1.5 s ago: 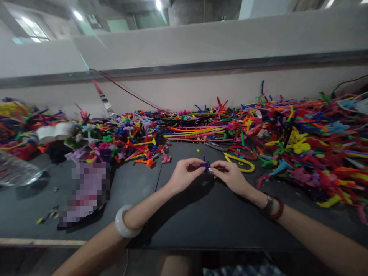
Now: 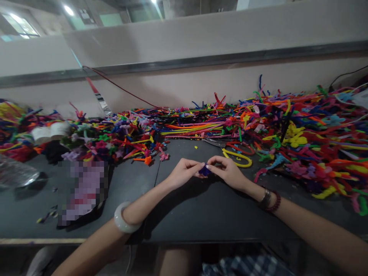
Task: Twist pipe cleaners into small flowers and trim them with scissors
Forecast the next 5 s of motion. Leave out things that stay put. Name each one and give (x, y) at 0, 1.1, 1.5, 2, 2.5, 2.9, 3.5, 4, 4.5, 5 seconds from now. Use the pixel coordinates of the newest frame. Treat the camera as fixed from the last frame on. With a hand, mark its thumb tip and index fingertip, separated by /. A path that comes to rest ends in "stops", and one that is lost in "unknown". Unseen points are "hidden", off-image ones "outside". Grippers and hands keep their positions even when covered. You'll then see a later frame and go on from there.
purple pipe cleaner flower: (205, 170) (207, 171) (204, 165) (205, 166) (207, 165) (205, 160) (207, 169) (204, 165) (205, 168) (206, 171)
left hand: (205, 165)/(209, 170) (205, 167)/(204, 168) (203, 163)/(201, 164) (205, 164)/(207, 165) (205, 164)/(203, 167) (205, 165)/(205, 167) stops

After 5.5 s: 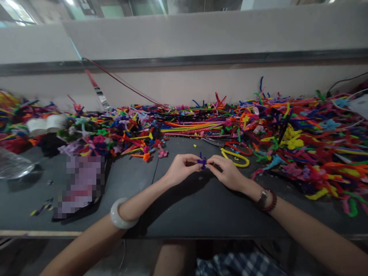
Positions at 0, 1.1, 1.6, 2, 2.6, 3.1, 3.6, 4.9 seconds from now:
left hand: (204, 166)/(204, 164) (201, 160)/(199, 157) (201, 161)/(199, 158) (200, 160)/(200, 157) (202, 161)/(201, 159) (200, 159)/(201, 157) (200, 155)/(201, 159) (202, 161)/(200, 166)

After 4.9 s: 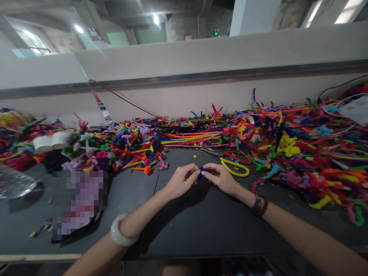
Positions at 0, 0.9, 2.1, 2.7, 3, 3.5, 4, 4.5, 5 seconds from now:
purple pipe cleaner flower: (201, 170) (201, 171) (192, 161) (190, 160) (189, 159) (210, 181) (212, 189) stops
red and yellow handled scissors: (227, 158) (227, 158) (247, 158) (237, 179) (237, 176) (225, 173) stops
left hand: (201, 172)/(200, 178) (199, 169)/(200, 172) (194, 164)/(195, 165) (191, 162)/(195, 162) (189, 161)/(193, 161) (209, 184)/(211, 188) (213, 191)/(215, 194) stops
right hand: (202, 172)/(201, 172) (205, 167)/(205, 171) (250, 159)/(247, 162) (244, 184)/(240, 185) (237, 187)/(240, 182) (222, 186)/(219, 177) (221, 191)/(215, 185) (221, 193)/(217, 190) (221, 193)/(218, 191)

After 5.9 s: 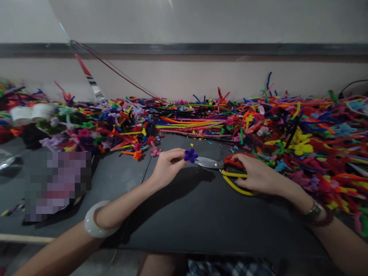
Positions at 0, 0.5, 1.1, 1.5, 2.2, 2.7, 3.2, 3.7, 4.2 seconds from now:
purple pipe cleaner flower: (191, 156) (209, 188) (211, 194) (211, 192) (212, 191) (213, 192) (212, 188) (209, 181) (208, 180)
left hand: (191, 159)/(194, 160) (208, 188)/(209, 192) (212, 190)/(206, 196) (212, 188)/(208, 195) (209, 185)/(206, 187) (211, 190)/(209, 195) (211, 182)/(208, 191) (213, 190)/(212, 192) (212, 189)/(211, 195)
right hand: (238, 178)/(229, 162) (215, 178)/(214, 183) (214, 186)/(215, 190) (215, 187)/(218, 190) (215, 184)/(216, 187) (215, 184)/(217, 188) (217, 181)/(217, 186) (215, 185)/(217, 186) (214, 185)/(215, 186)

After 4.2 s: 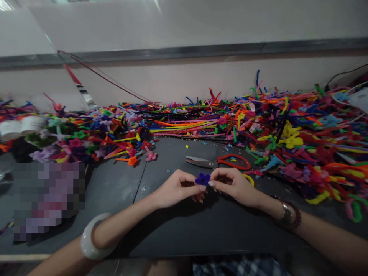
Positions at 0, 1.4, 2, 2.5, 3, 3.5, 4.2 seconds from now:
purple pipe cleaner flower: (203, 180) (204, 179) (204, 183) (203, 180) (190, 163) (173, 144) (180, 149)
red and yellow handled scissors: (220, 163) (220, 163) (220, 163) (220, 163) (219, 166) (224, 156) (227, 172)
left hand: (206, 189)/(206, 195) (204, 185)/(204, 198) (203, 183)/(199, 196) (200, 185)/(203, 177) (188, 165)/(192, 167) (175, 149)/(178, 151) (180, 152)/(182, 157)
right hand: (209, 184)/(211, 185) (206, 190)/(207, 191) (208, 180)/(210, 185) (208, 180)/(209, 186) (229, 176)/(222, 163) (225, 163)/(232, 153) (223, 178)/(231, 180)

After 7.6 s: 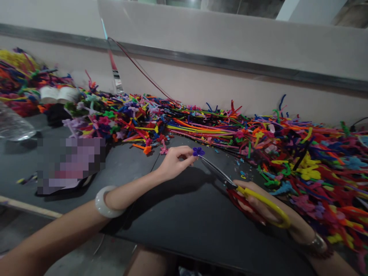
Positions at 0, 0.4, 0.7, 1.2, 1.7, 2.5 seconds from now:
red and yellow handled scissors: (241, 179) (241, 175) (235, 172) (231, 175) (231, 178) (238, 172)
left hand: (196, 156)/(195, 163) (196, 157)/(197, 160) (194, 152)/(198, 151) stops

